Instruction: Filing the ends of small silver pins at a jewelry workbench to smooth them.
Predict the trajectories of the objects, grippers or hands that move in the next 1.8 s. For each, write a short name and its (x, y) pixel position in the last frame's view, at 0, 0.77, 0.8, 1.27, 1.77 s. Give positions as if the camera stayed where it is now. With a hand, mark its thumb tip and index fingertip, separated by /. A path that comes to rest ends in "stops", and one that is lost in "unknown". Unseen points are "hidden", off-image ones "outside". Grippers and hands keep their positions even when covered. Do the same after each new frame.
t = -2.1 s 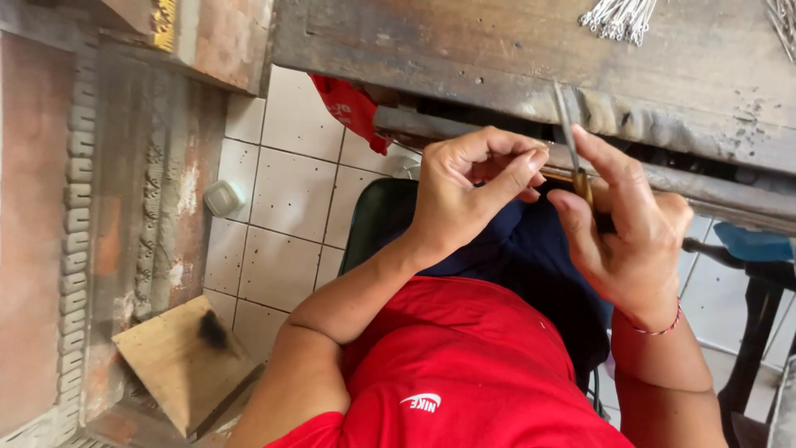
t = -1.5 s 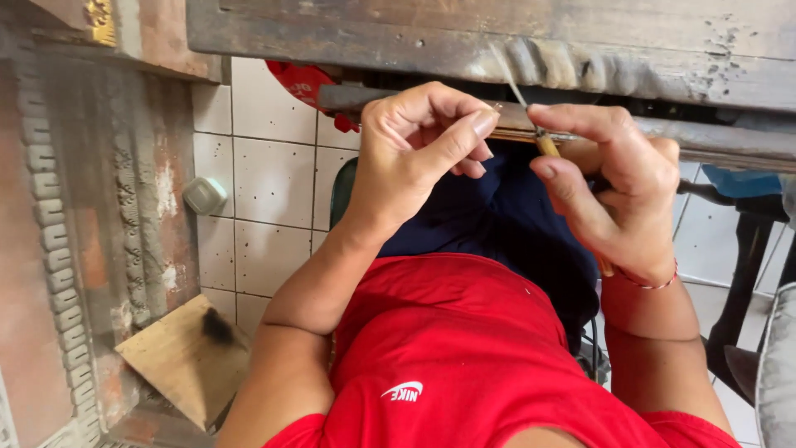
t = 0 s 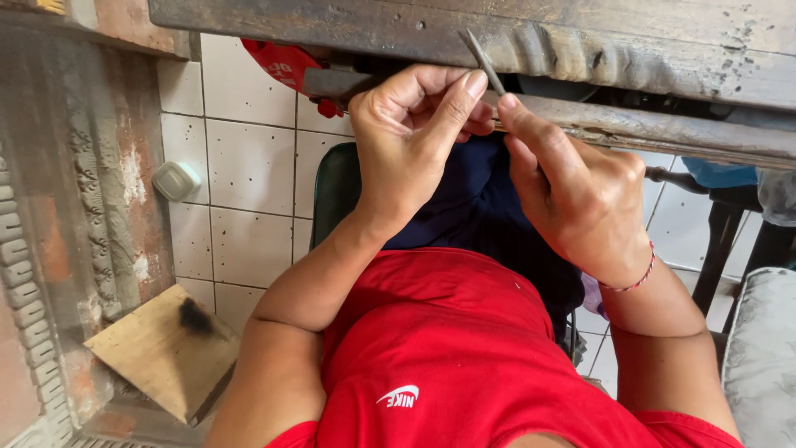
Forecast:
needle file with wooden handle: (509, 103) (535, 92) (542, 99) (534, 137) (518, 92)
left hand: (478, 78)/(482, 91) (476, 93)/(478, 90) (475, 98)/(479, 87) (469, 73)/(472, 70) (475, 69)/(476, 67)
right hand: (523, 132)/(509, 106) (530, 113)/(530, 68) (541, 113)/(543, 69) (537, 153)/(532, 114) (542, 138)/(518, 89)

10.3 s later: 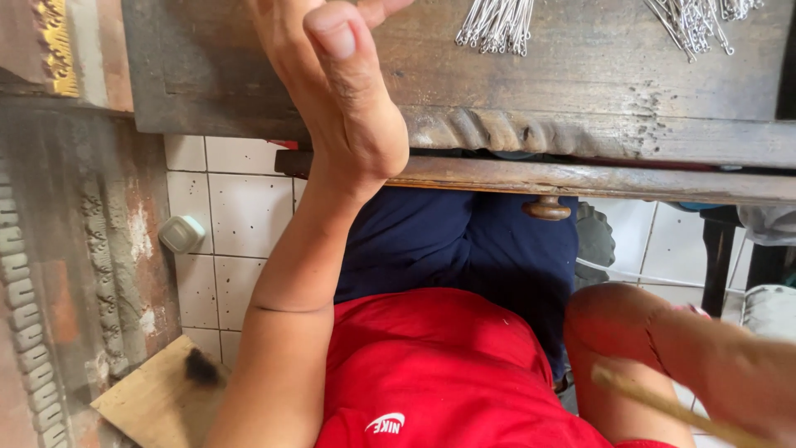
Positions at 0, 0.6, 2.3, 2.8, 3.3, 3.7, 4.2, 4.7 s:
needle file with wooden handle: (709, 424) outside hidden hidden hidden (763, 226) outside outside
left hand: (328, 31)/(393, 24) (266, 41)/outside (393, 193)/(347, 99) (386, 193)/(343, 97) (518, 274)/(526, 244) (625, 237)/(651, 184) (721, 59)/(698, 86) outside/(671, 122)
right hand: outside (701, 299)/(769, 294) unknown

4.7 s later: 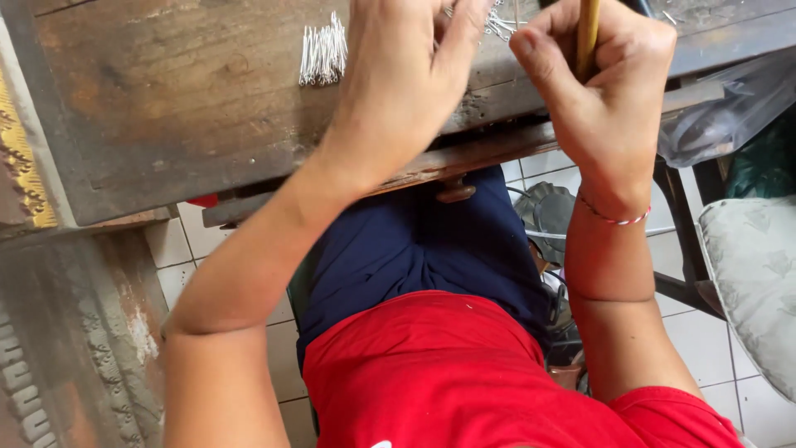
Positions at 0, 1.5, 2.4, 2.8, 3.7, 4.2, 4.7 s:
needle file with wooden handle: (588, 19) (427, 210) (461, 187) (447, 187) (450, 205) (445, 206) (440, 202)
small silver eye pin: hidden (390, 217) (417, 223) (411, 211) (388, 201) (382, 206) (385, 209)
left hand: (496, 3)/(449, 67) (390, 219)/(403, 214) (413, 233)/(418, 233) (408, 223)/(411, 220) (387, 214)/(386, 206) (381, 214)/(382, 216) (384, 215)/(383, 220)
right hand: (517, 25)/(542, 65) (390, 250)/(390, 178) (422, 217)/(425, 211) (424, 207)/(428, 183) (468, 218)/(454, 194) (459, 219)/(439, 199) (450, 217)/(436, 190)

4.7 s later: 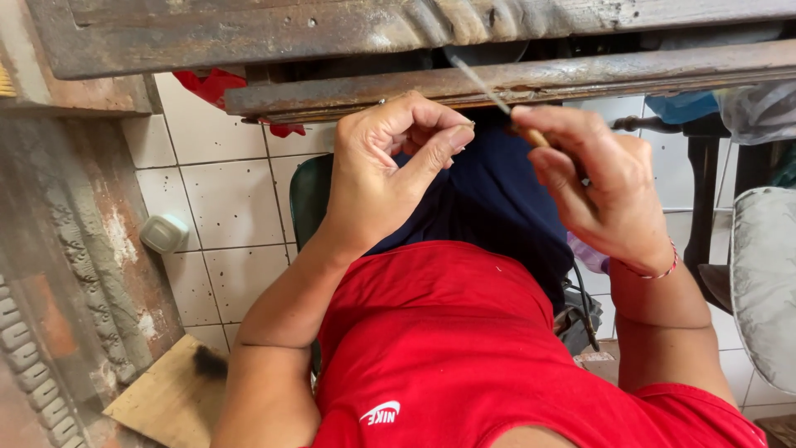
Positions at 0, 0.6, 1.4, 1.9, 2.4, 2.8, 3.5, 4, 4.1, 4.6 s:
needle file with wooden handle: (527, 131) (512, 109) (481, 80) (491, 71) (473, 110) (478, 123) (467, 130) (472, 111) (477, 110) (428, 73)
small silver eye pin: (471, 126) (473, 137) (458, 124) (401, 75) (386, 49) (418, 101) (425, 108) (383, 47) stops
left hand: (469, 133)/(463, 139) (468, 146)/(462, 146) (453, 133)/(448, 132) (397, 90)/(407, 95) (380, 61)/(394, 69) (408, 108)/(415, 118) (419, 108)/(420, 117) (379, 59)/(392, 68) stops
right hand: (536, 152)/(526, 114) (490, 130)/(493, 143) (465, 105)/(480, 126) (478, 97)/(478, 64) (474, 139)/(479, 82) (495, 140)/(479, 99) (483, 150)/(467, 114) (480, 127)/(470, 91) (482, 125)/(470, 91) (450, 104)/(426, 73)

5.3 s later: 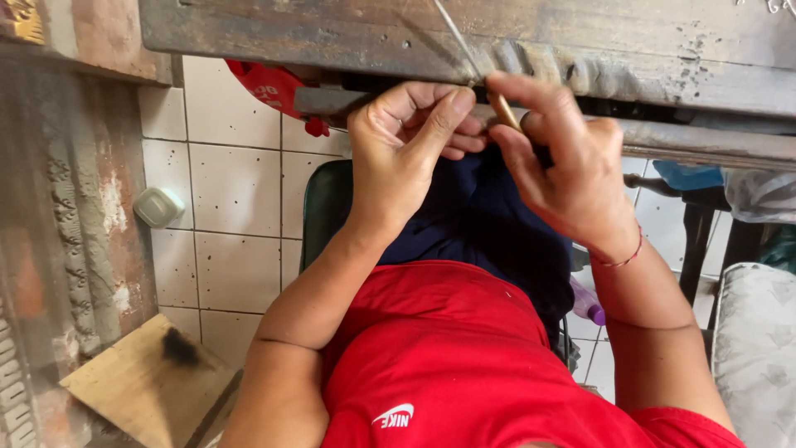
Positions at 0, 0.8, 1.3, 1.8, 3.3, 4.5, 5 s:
needle file with wooden handle: (499, 105) (561, 236) (554, 102) (532, 169) (489, 86) (512, 109) (537, 152)
small silver eye pin: (471, 87) (503, 259) (487, 142) (482, 137) (472, 79) (475, 83) (477, 85)
left hand: (465, 102)/(472, 106) (494, 258)/(494, 257) (481, 149)/(480, 152) (474, 146)/(474, 145) (466, 91)/(468, 104) (469, 95)/(469, 107) (464, 90)/(469, 95)
right hand: (495, 131)/(506, 80) (508, 255)/(511, 254) (497, 137)/(501, 142) (535, 191)/(526, 144) (503, 126)/(498, 85) (517, 135)/(516, 90) (538, 170)/(537, 130)

